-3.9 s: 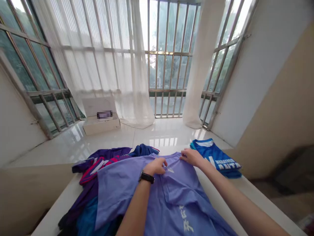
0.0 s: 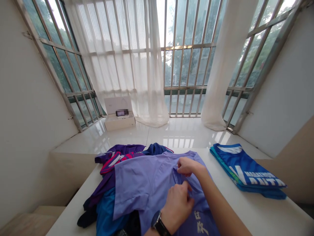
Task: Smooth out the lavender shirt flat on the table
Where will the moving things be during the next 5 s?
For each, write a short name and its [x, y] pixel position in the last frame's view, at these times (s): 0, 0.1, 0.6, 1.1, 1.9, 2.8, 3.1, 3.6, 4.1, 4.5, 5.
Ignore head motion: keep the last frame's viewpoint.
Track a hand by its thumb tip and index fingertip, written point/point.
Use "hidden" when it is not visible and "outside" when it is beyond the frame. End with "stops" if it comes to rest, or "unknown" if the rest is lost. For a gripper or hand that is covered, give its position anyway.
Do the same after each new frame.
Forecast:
lavender T-shirt: [174, 200] [175, 200] [175, 203] [175, 203] [175, 205] [177, 201] [178, 202] [178, 202] stops
left hand: [190, 201]/[192, 192] [190, 202]/[192, 193] [193, 200]/[194, 198] [192, 209]/[195, 205] [192, 213]/[193, 217] [179, 182]/[174, 176] [176, 181]/[174, 177] [178, 165]/[177, 164] [181, 166]/[180, 165] [183, 166]/[180, 166] [184, 165]/[182, 165]
right hand: [182, 173]/[183, 174] [182, 172]/[182, 172] [178, 168]/[182, 170] [177, 176]/[178, 177] [175, 174]/[175, 175] [199, 163]/[199, 164] [197, 159]/[195, 161] [201, 153]/[205, 158] [206, 161]/[201, 160] [212, 160]/[211, 161] [213, 177]/[207, 169]

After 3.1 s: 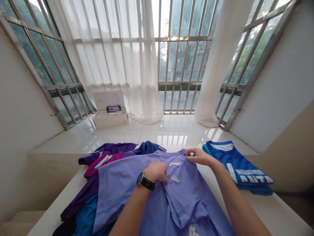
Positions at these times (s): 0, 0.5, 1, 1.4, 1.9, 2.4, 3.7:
left hand: [167, 181]/[165, 178] [169, 165]/[169, 163] [173, 165]/[172, 164] [175, 165]/[172, 165] [176, 164]/[173, 164] [185, 178]/[184, 165] [206, 209]/[197, 178]
right hand: [189, 157]/[187, 159] [193, 151]/[197, 156] [198, 159]/[193, 158] [204, 158]/[203, 159] [204, 177]/[199, 168] outside/[228, 217] [216, 204]/[207, 194]

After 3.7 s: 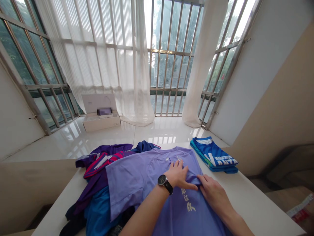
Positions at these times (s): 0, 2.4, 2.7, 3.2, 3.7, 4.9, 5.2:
left hand: [196, 187]/[188, 167] [172, 174]/[167, 164] [178, 191]/[164, 168] [176, 186]/[164, 166] [119, 180]/[114, 173] [154, 165]/[152, 148] [167, 170]/[164, 154]

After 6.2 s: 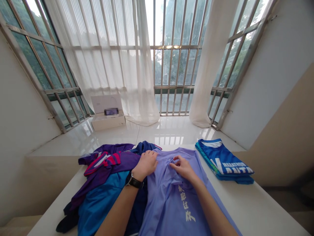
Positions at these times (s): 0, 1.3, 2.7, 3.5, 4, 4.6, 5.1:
left hand: [157, 161]/[159, 155] [149, 152]/[150, 152] [176, 176]/[177, 178] [182, 183]/[185, 183] [179, 181]/[184, 182] [178, 182]/[178, 187] [178, 181]/[179, 185]
right hand: [170, 164]/[173, 161] [170, 172]/[172, 174] [184, 167]/[184, 167] [187, 168]/[186, 170] [185, 167]/[183, 169] [176, 169]/[176, 167] [177, 164]/[177, 167]

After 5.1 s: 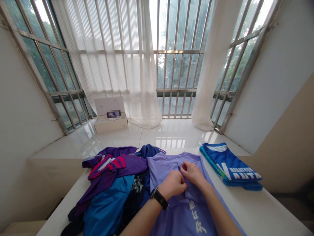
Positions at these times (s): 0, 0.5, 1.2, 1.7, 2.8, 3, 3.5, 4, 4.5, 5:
left hand: [184, 186]/[185, 191] [186, 182]/[185, 180] [187, 183]/[184, 170] [157, 163]/[157, 162] stops
right hand: [182, 168]/[182, 171] [180, 169]/[181, 172] [192, 163]/[190, 158] [175, 165]/[175, 166] [174, 163]/[176, 167] [173, 171]/[176, 169] [178, 183]/[181, 175] [179, 179]/[182, 178] [176, 161]/[175, 163] [174, 169]/[177, 166]

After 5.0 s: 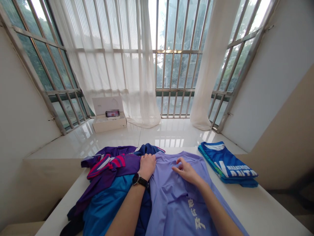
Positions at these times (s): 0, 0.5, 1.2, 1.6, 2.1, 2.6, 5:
lavender T-shirt: [183, 199] [182, 199] [183, 198] [183, 198] [183, 198] [183, 200] [182, 208]
pile of purple, pink and teal clothes: [108, 187] [108, 187] [108, 187] [108, 187] [108, 187] [105, 192] [100, 197]
left hand: [155, 160]/[155, 160] [155, 160]/[154, 161] [156, 159]/[155, 160] [156, 159]/[155, 160] [156, 155]/[155, 153] [144, 178]/[145, 168] unknown
right hand: [173, 167]/[176, 165] [182, 191]/[181, 180] [184, 193]/[185, 183] [176, 172]/[177, 166] [166, 173]/[170, 161] [166, 173]/[169, 160] [167, 170]/[171, 160]

